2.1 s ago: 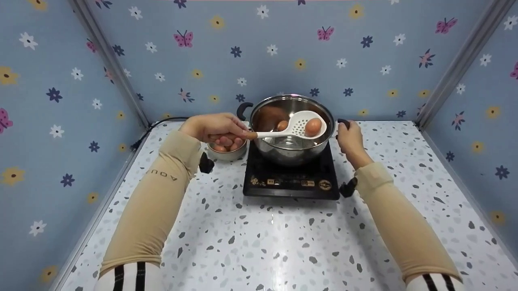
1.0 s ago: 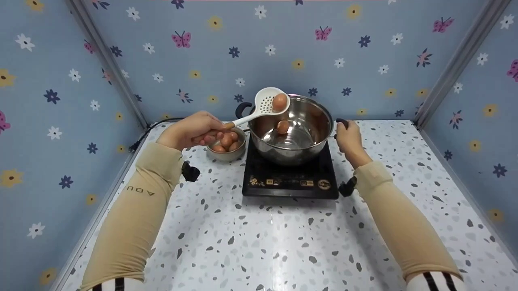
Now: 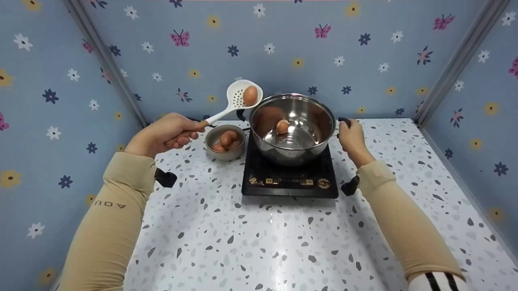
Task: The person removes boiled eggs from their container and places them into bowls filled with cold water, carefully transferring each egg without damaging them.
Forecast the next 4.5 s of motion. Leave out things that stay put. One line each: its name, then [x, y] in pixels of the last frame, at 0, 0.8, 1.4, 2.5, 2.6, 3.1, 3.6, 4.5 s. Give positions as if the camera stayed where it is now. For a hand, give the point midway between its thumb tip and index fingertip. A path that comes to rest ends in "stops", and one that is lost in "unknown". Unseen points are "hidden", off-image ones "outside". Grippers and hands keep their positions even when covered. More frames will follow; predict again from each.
white slotted spoon with wooden handle: [227, 110] [206, 116] [199, 128] [194, 141] [194, 142] [196, 139] [190, 132] [203, 109]
brown egg: [250, 95] [225, 99] [218, 113] [213, 126] [215, 128] [219, 131] [218, 135] [218, 135]
left hand: [199, 125] [178, 133] [173, 146] [177, 160] [177, 160] [182, 157] [176, 155] [186, 135]

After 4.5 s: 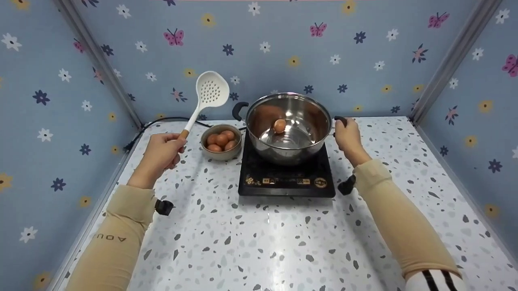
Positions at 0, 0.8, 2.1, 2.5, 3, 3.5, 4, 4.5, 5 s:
white slotted spoon with wooden handle: [198, 109] [235, 104] [252, 113] [256, 111] [260, 116] [267, 123] [276, 137] [279, 142] [282, 141]
brown egg: [279, 125] [279, 125] [279, 125] [279, 125] [282, 127] [298, 136] [306, 145] [310, 145] [314, 138]
left hand: [181, 135] [214, 128] [233, 128] [233, 126] [236, 128] [239, 129] [247, 137] [240, 136] [241, 138]

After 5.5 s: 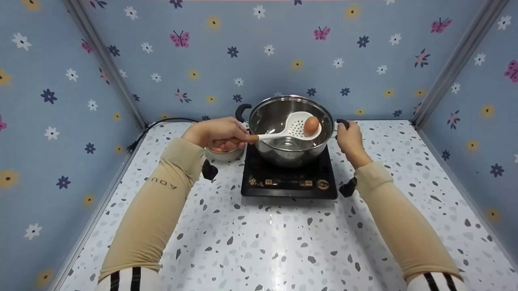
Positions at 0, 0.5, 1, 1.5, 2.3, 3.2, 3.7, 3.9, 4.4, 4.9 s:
white slotted spoon with wooden handle: [282, 134] [271, 125] [253, 116] [230, 111] [198, 117] [204, 136] stops
brown egg: [311, 125] [289, 113] [271, 101] [240, 98] [218, 100] [211, 124] [209, 127] [212, 126] [236, 136] [236, 136]
left hand: [246, 138] [235, 133] [220, 126] [195, 122] [169, 129] [180, 152] [182, 154] stops

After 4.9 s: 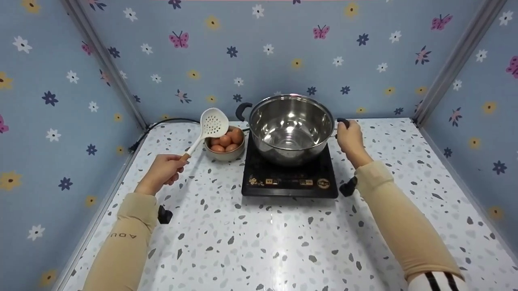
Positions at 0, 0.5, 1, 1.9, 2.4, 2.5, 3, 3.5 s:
white slotted spoon with wooden handle: [201, 137] [186, 138] [186, 151] [186, 159] stops
left hand: [184, 156] [175, 159] [177, 170] [180, 181] [181, 183] [181, 183] [182, 184] [184, 173]
right hand: [336, 121] [335, 121] [335, 121] [334, 121] [340, 117] [342, 117] [350, 121] [355, 128]

